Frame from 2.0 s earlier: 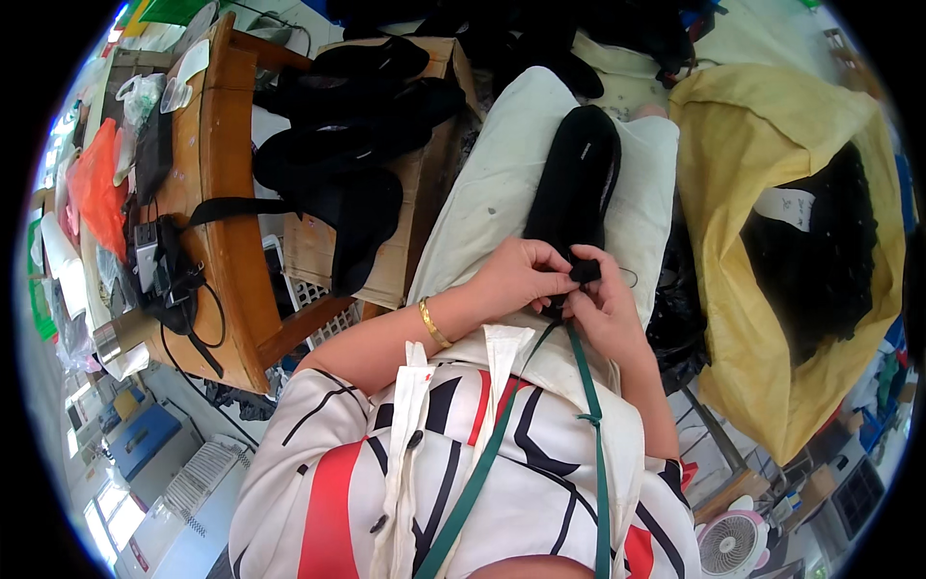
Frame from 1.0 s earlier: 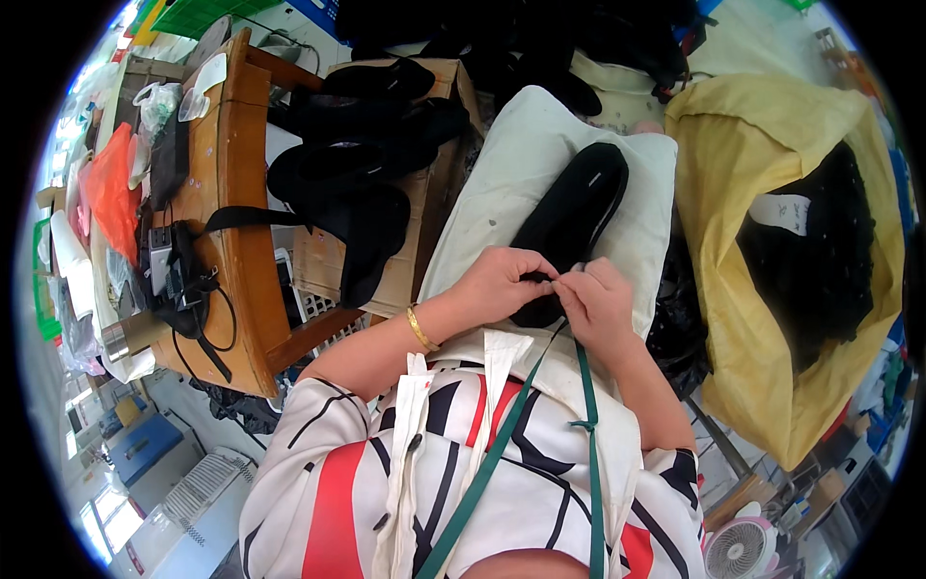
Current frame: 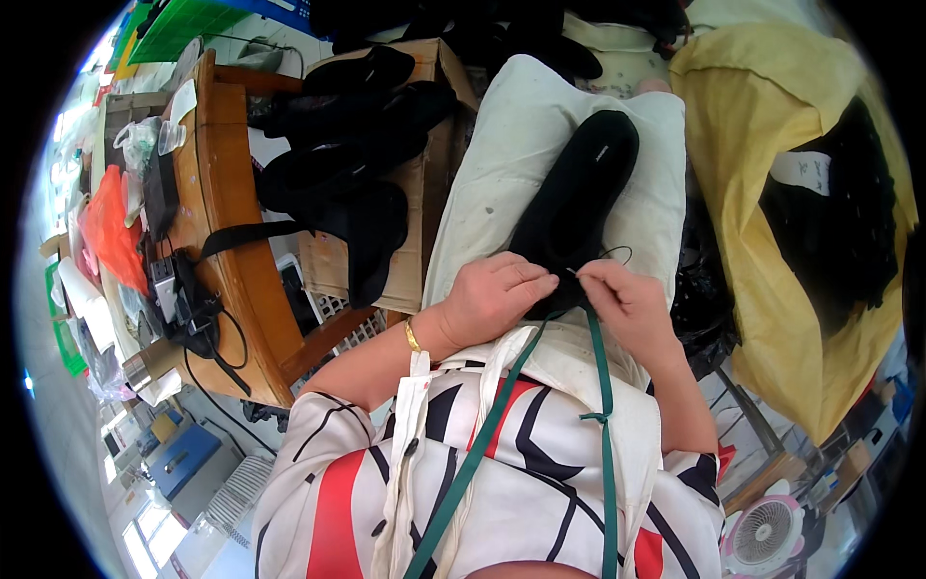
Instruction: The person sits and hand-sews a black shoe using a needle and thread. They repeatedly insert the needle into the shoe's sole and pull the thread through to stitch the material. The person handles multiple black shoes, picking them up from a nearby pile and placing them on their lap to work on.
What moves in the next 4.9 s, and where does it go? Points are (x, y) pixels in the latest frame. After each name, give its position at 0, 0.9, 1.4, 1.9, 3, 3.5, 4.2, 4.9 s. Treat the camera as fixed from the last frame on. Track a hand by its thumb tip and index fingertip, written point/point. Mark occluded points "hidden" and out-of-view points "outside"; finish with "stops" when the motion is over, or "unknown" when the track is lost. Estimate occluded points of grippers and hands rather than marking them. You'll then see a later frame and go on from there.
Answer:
sewing needle with black thread: (574, 274) (562, 272) (553, 274) (674, 242) (555, 273) (554, 265) (558, 240) (655, 201)
left hand: (535, 290)/(552, 283) (537, 296)/(552, 284) (533, 295)/(548, 285) (544, 283)/(549, 276) (538, 279)/(539, 269) (532, 290)/(541, 272) (529, 288)/(540, 272) (533, 280)/(534, 267)
right hand: (591, 280)/(587, 277) (568, 271)/(567, 262) (542, 250)/(550, 245) (698, 206)/(694, 191) (563, 289)/(568, 285) (564, 270)/(568, 261) (560, 205)/(561, 227) (707, 106)/(673, 110)

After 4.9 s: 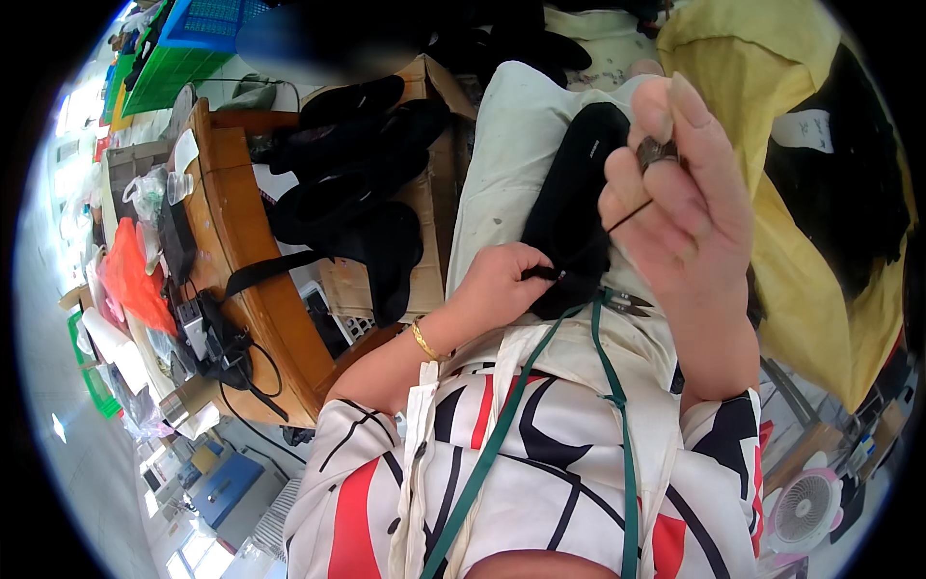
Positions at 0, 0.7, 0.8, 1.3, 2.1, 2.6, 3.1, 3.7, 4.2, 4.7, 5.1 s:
black cloth shoe: (573, 207) (561, 166) (528, 155) (545, 201) (541, 203) (543, 200) (540, 208) (549, 209) (537, 212) stops
sewing needle with black thread: (641, 195) (757, 197) (764, 206) (672, 181) (541, 170) (582, 169) (557, 162) (544, 391) (531, 171) (524, 169) (524, 165)
left hand: (547, 281)/(547, 268) (477, 222)/(457, 204) (438, 168)/(426, 145) (505, 150)/(473, 162) (522, 186)/(502, 184) (513, 167)/(513, 153) (517, 180)/(509, 165) (542, 166)/(506, 157) (504, 158)/(486, 169) (506, 160)/(493, 174) (506, 155)/(505, 166)
right hand: (680, 90)/(645, 101) (819, 187)/(804, 182) (823, 199)/(806, 202) (685, 171)/(675, 171) (549, 174)/(546, 158) (587, 172)/(605, 179) (577, 140)/(573, 163) (561, 396)/(542, 398) (541, 185)/(540, 192) (541, 183)/(538, 178) (537, 171)/(539, 169)

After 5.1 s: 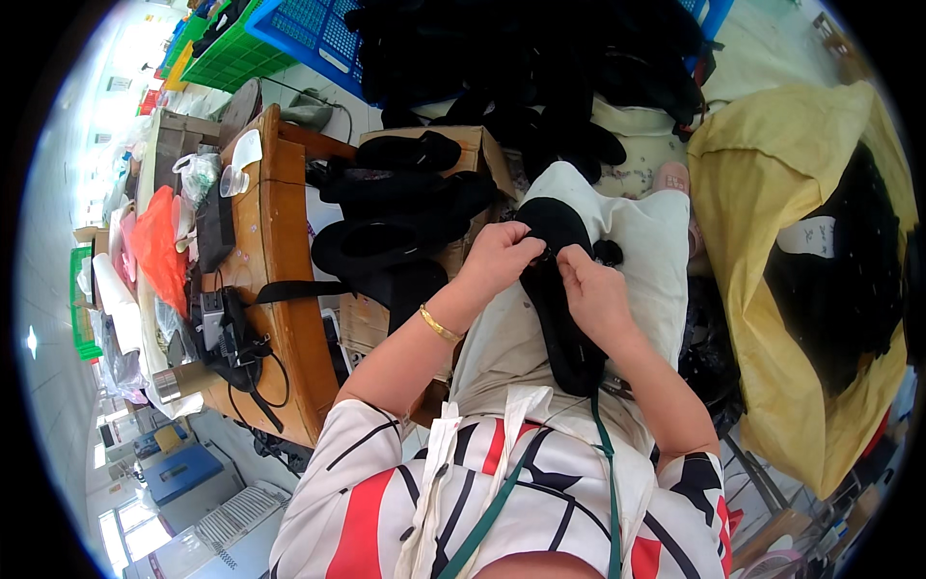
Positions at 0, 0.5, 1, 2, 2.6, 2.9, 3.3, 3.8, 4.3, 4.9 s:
black cloth shoe: (557, 298) (561, 299) (566, 297) (564, 297) (568, 301) (536, 292) (534, 351) (546, 357) stops
sewing needle with black thread: (556, 256) (556, 257) (550, 241) (672, 250) (569, 205) (583, 188) (595, 299) (620, 334) (610, 321) (591, 311)
left hand: (541, 244)/(539, 253) (542, 245)/(545, 252) (549, 248)/(549, 253) (543, 246)/(531, 242) (555, 270)/(539, 242) (551, 242)/(553, 218) (574, 303)/(573, 294) (596, 302)/(583, 299) (592, 322)/(582, 331) (582, 318)/(578, 322)
right hand: (565, 264)/(567, 262) (568, 265)/(567, 261) (561, 250)/(564, 248) (684, 229)/(684, 228) (573, 205)/(578, 217) (610, 176)/(595, 201) (615, 292)/(602, 306) (623, 330)/(627, 332) (623, 335)/(620, 329) (614, 310)/(612, 313)

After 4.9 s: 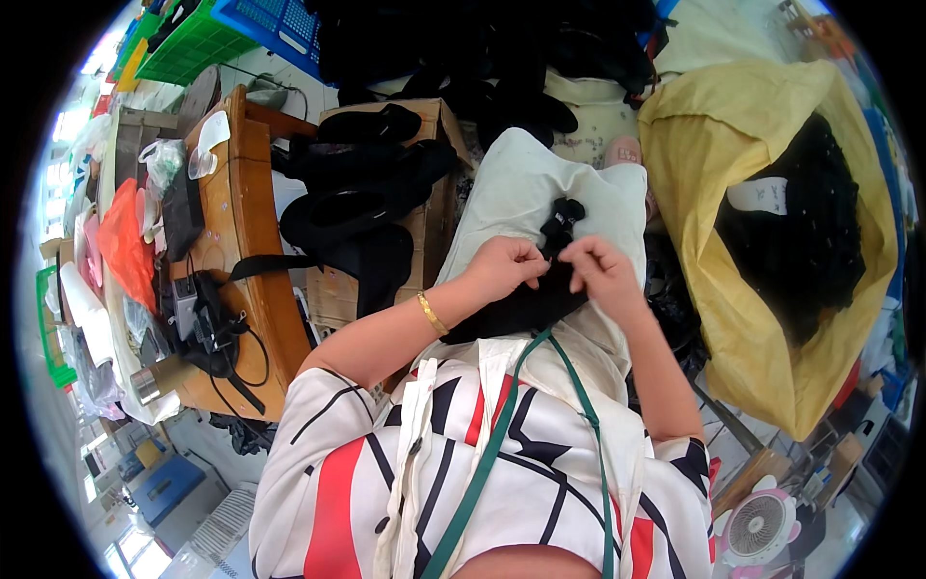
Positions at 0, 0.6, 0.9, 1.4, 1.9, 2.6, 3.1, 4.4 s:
sewing needle with black thread: (553, 258) (621, 253) (670, 289) (596, 384) (552, 262) (632, 249) (678, 248) hidden
right hand: (574, 255)/(572, 258) (622, 248)/(618, 255) (676, 287)/(675, 290) (592, 370)/(588, 371) (565, 271)/(567, 268) (639, 241)/(635, 244) (684, 219)/(679, 220) (575, 281)/(593, 283)

